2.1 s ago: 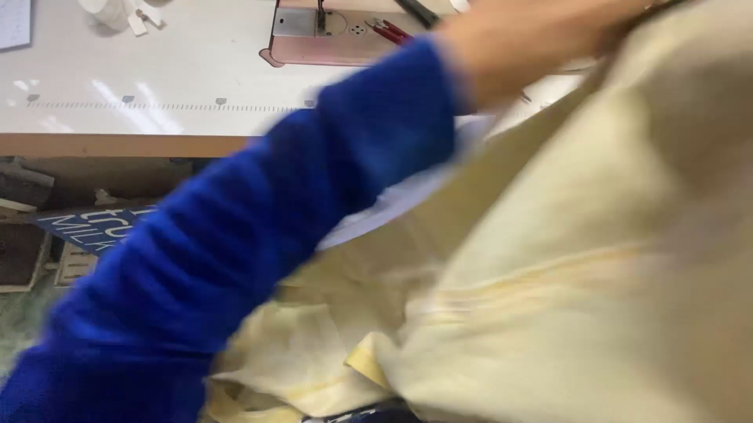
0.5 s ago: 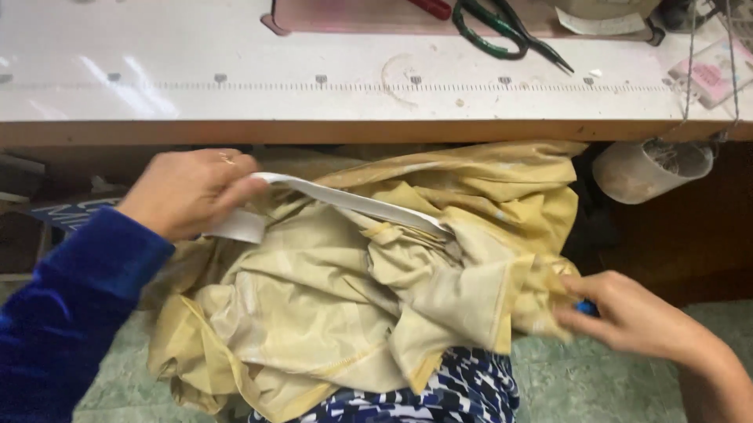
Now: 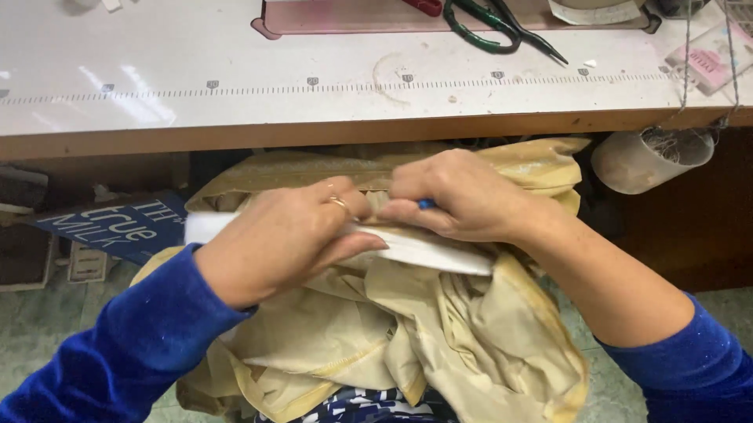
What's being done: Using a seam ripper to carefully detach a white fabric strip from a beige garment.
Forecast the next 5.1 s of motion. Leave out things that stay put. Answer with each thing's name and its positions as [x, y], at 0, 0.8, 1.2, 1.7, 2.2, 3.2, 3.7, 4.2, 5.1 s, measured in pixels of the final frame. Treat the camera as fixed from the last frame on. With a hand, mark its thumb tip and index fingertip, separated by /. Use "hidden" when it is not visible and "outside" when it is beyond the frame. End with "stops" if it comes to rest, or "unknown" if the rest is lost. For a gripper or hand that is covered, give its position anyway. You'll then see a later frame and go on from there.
beige garment: [376, 288] [368, 264] [339, 290] [356, 293] [376, 271] [363, 291] [363, 280] [346, 307] [362, 274]
white zipper strip: [394, 244] [351, 209] [368, 217] [346, 217] [284, 230] [248, 243] [308, 240] [331, 221] [307, 225]
blue seam ripper: [425, 204] [620, 176] [360, 297] [372, 279] [558, 337] [509, 236] [616, 207] [586, 242] [528, 310]
left hand: [375, 244]/[354, 220] [330, 196]/[316, 203] [372, 185]/[344, 215] [374, 151]/[346, 219] [244, 166]/[202, 192] [373, 240]/[373, 249] [277, 210]/[265, 227] [355, 177]/[302, 217] [301, 175]/[270, 206]
right hand: [389, 208]/[404, 200] [574, 162]/[562, 157] [352, 280]/[352, 274] [347, 262]/[365, 261] [519, 337]/[550, 350] [473, 235]/[504, 245] [575, 203]/[574, 196] [338, 259]/[324, 266] [487, 311]/[510, 321]

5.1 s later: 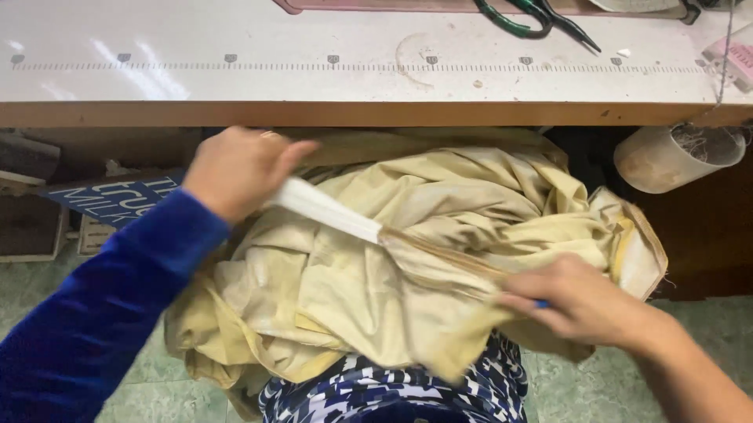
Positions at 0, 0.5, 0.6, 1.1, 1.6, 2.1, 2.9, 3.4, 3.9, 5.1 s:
beige garment: [371, 258] [382, 262] [390, 262] [400, 266] [446, 261] [414, 246] [380, 254] [388, 250] [413, 248] [379, 250]
white zipper strip: [318, 207] [353, 226] [274, 210] [282, 206] [273, 200] [258, 199] [299, 186] [345, 209] [251, 221] [299, 180]
blue seam ripper: [540, 304] [582, 262] [516, 270] [506, 280] [649, 202] outside [441, 241] [599, 236] [510, 235] [475, 277]
left hand: [314, 155]/[280, 185] [351, 187]/[332, 190] [392, 225]/[377, 218] [400, 243]/[384, 242] [559, 186]/[496, 202] [270, 169]/[243, 196] [279, 159]/[269, 177] [347, 179]/[336, 174] [444, 230]/[413, 232] [269, 157]/[265, 171]
right hand: [497, 303]/[520, 314] [539, 265]/[516, 243] [480, 275]/[473, 253] [458, 281]/[457, 274] [601, 187]/[594, 205] [705, 184]/[701, 198] [420, 243]/[399, 236] [538, 241]/[532, 235] [469, 227]/[501, 243] [445, 279]/[474, 297]

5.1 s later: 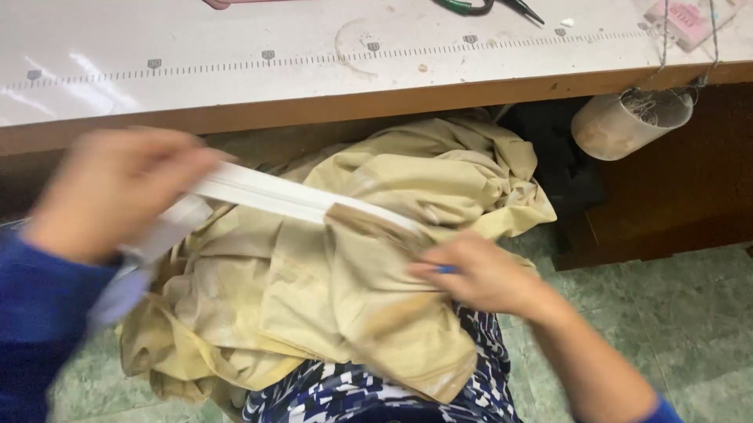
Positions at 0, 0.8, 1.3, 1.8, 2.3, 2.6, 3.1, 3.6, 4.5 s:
beige garment: [347, 253] [360, 256] [360, 257] [348, 251] [340, 253] [345, 246] [337, 264] [335, 262] [355, 260]
white zipper strip: [253, 190] [248, 212] [229, 233] [217, 229] [215, 229] [208, 222] [236, 229] [224, 228] [238, 226]
blue seam ripper: [446, 269] [426, 229] [465, 233] [473, 193] [443, 255] [510, 230] [404, 243] [403, 240] [411, 239]
left hand: [215, 171]/[215, 185] [371, 225]/[351, 224] [378, 236]/[354, 249] [362, 211]/[352, 229] [363, 222]/[350, 243] [342, 187]/[334, 222] [353, 238]/[357, 232] [330, 252]/[331, 243] [364, 251]/[352, 240]
right hand: [416, 274]/[447, 289] [408, 237]/[409, 225] [435, 230]/[445, 235] [441, 198]/[443, 183] [409, 258]/[436, 270] [477, 226]/[490, 246] [377, 248]/[377, 236] [365, 252]/[369, 230] [375, 258]/[384, 234]

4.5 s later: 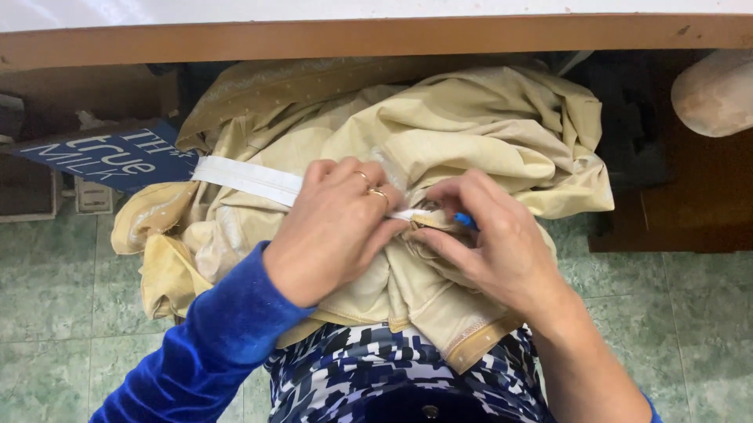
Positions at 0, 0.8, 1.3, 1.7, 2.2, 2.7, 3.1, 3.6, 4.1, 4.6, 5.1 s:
beige garment: [394, 235] [360, 210] [358, 212] [366, 189] [368, 188] [375, 187] [381, 186] [386, 184] stops
white zipper strip: [265, 183] [335, 187] [324, 199] [331, 195] [334, 196] [341, 196] [345, 195] stops
blue seam ripper: [464, 219] [658, 180] [541, 192] [540, 189] [542, 211] [551, 205] [568, 222] [562, 238] [557, 239] [556, 202] [549, 202]
left hand: [405, 225]/[392, 211] [572, 179]/[540, 216] [487, 187]/[479, 192] [490, 181]/[489, 198] [503, 176]/[493, 207] [507, 190]/[502, 200] [504, 181]/[497, 194] [511, 179]/[503, 192] [507, 176]/[502, 187] [518, 192]/[501, 190] [488, 189]/[492, 197]
right hand: [418, 236]/[432, 208] [532, 107]/[546, 107] [510, 179]/[514, 174] [536, 194]/[521, 171] [510, 193]/[507, 191] [533, 185]/[525, 173] [549, 209]/[535, 193] [532, 206]/[521, 177] [525, 211]/[518, 172] [522, 188]/[526, 192] [518, 187]/[519, 195]

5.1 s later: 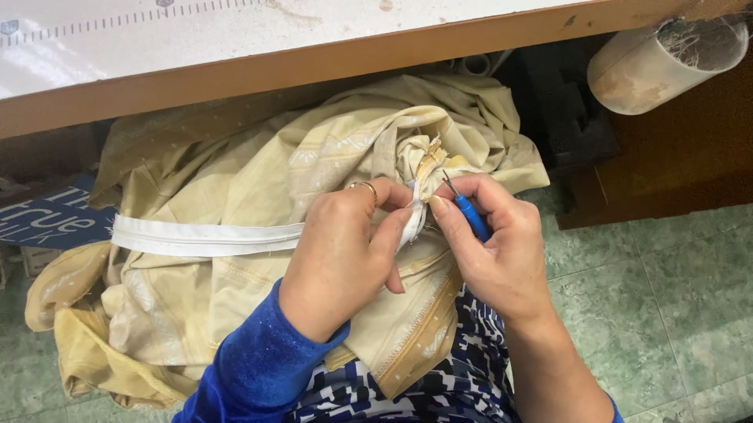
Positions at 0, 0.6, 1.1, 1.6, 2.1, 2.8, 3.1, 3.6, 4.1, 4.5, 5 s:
beige garment: [294, 217] [291, 215] [290, 218] [290, 217] [290, 215] [286, 216] [282, 213] stops
blue seam ripper: [469, 214] [473, 209] [476, 255] [480, 258] [428, 211] [426, 213] [425, 215] [421, 217] stops
left hand: [406, 211]/[414, 217] [418, 198]/[403, 215] [406, 196]/[411, 211] [407, 198]/[412, 213] [408, 202]/[406, 216] [406, 202]/[410, 213] [408, 203]/[411, 214] [403, 205]/[408, 220] stops
right hand: [437, 203]/[441, 210] [456, 204]/[438, 187] [434, 221]/[421, 190] [435, 222]/[418, 193] [434, 219]/[418, 193] [437, 217]/[419, 199] [439, 217]/[425, 203] [434, 218]/[422, 210] [430, 224]/[414, 205] [430, 222]/[415, 208] [433, 222]/[421, 212]

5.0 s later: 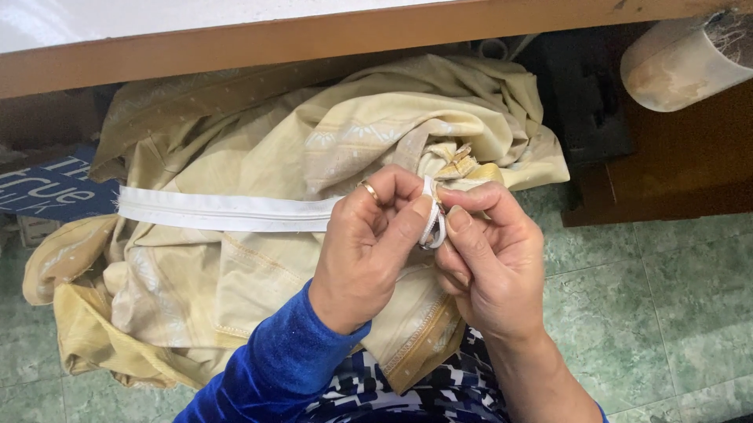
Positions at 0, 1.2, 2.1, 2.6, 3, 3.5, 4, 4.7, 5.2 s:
beige garment: [294, 197] [297, 195] [301, 194] [297, 194] [300, 193] [305, 192] [306, 191] [314, 192] [316, 191]
white zipper strip: [259, 214] [262, 216] [264, 213] [262, 212] [263, 214] [267, 210] [265, 211] [275, 211] [277, 210]
blue seam ripper: [442, 209] [447, 212] [440, 208] [469, 217] [491, 224] [488, 214] [474, 214] [453, 213] [453, 210]
left hand: [428, 201]/[426, 215] [428, 206]/[431, 216] [425, 204]/[425, 217] [436, 221]/[438, 231] [428, 208]/[426, 219] [429, 202]/[427, 215] [436, 201]/[424, 216] [433, 200]/[432, 216] [438, 201]/[439, 216]
right hand: [458, 215]/[445, 204] [456, 217]/[438, 192] [451, 214]/[439, 203] [461, 201]/[456, 215] [451, 209]/[446, 193] [447, 204]/[456, 209] [467, 220]/[446, 198] stops

